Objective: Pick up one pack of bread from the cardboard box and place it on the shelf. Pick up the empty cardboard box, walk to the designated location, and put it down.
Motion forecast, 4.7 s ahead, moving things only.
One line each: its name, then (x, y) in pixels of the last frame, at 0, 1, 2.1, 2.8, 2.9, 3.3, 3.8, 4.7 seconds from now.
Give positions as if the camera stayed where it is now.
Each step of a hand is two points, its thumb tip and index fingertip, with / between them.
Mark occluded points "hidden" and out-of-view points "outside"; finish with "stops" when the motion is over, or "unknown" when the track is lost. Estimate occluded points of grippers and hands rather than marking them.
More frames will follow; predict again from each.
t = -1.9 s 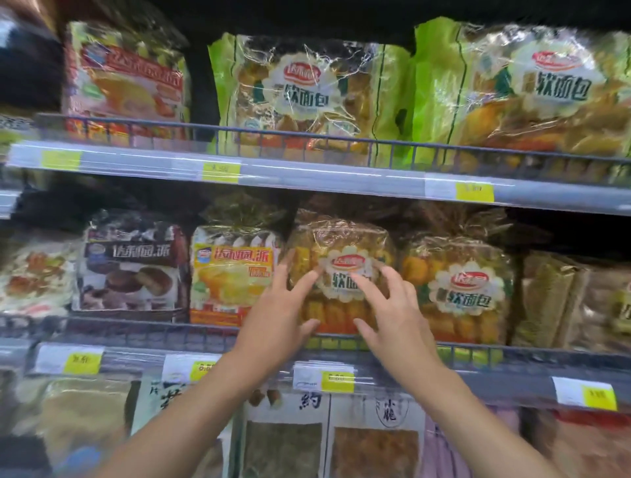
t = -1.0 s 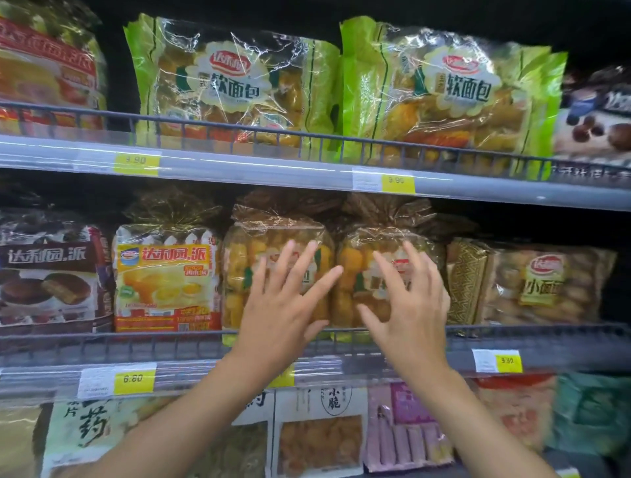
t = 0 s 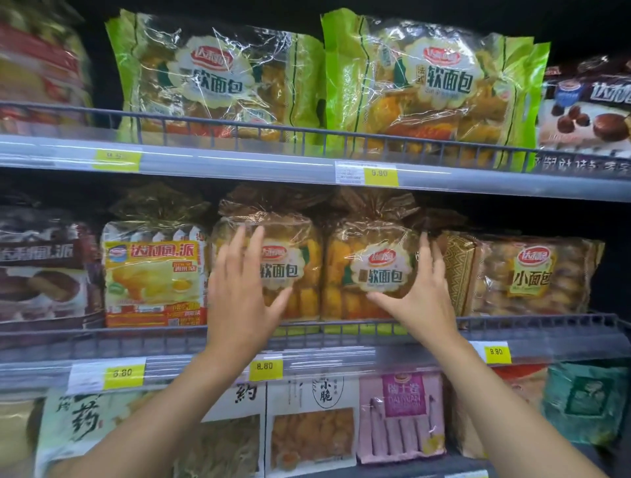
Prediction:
left hand: (290, 284)/(256, 228) (293, 313)/(284, 250) (275, 292)/(283, 235) (397, 146)/(395, 42) (518, 183)/(472, 50) unknown
right hand: (367, 294)/(423, 232) (351, 303)/(383, 243) (365, 286)/(376, 238) outside unknown

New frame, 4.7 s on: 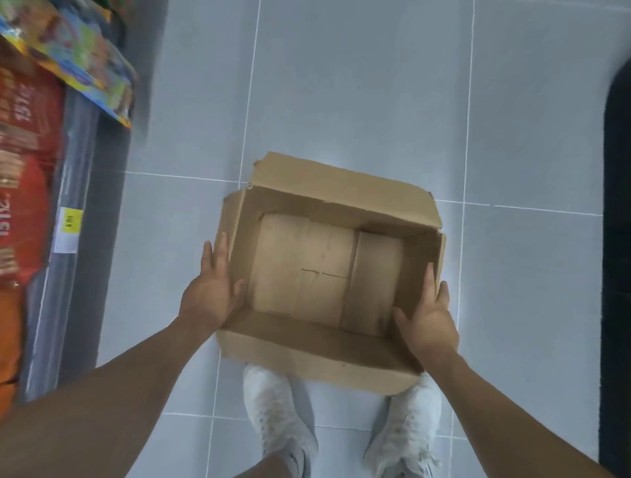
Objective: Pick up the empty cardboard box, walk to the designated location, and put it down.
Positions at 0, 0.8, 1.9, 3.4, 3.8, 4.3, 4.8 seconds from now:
open brown cardboard box: (328, 274) (354, 251) hidden hidden hidden hidden hidden
left hand: (242, 279)/(222, 235) (157, 256)/(145, 130) unknown
right hand: (396, 308)/(434, 264) (549, 317)/(591, 200) unknown

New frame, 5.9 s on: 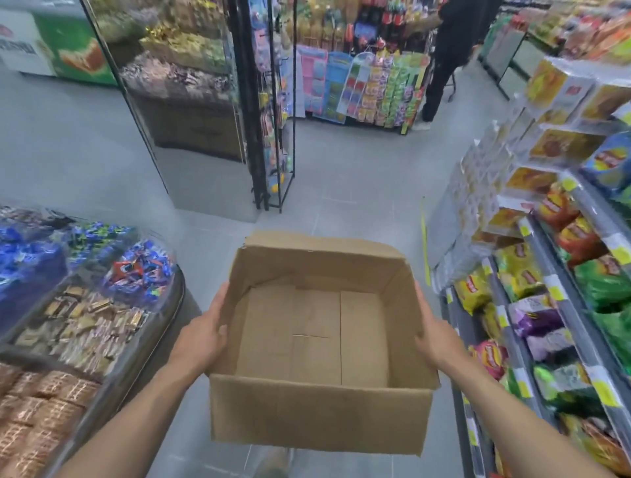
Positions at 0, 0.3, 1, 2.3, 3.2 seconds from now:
open brown cardboard box: (322, 342) (318, 248) (360, 157) (416, 162) (407, 224)
left hand: (223, 328)/(224, 278) (246, 233)/(247, 198) (313, 143)/(323, 116) (404, 146)/(417, 141) (404, 206)/(419, 207)
right hand: (423, 338)/(418, 282) (400, 252)/(394, 209) (414, 171)/(417, 142) (436, 186)/(457, 177) (407, 246)/(428, 245)

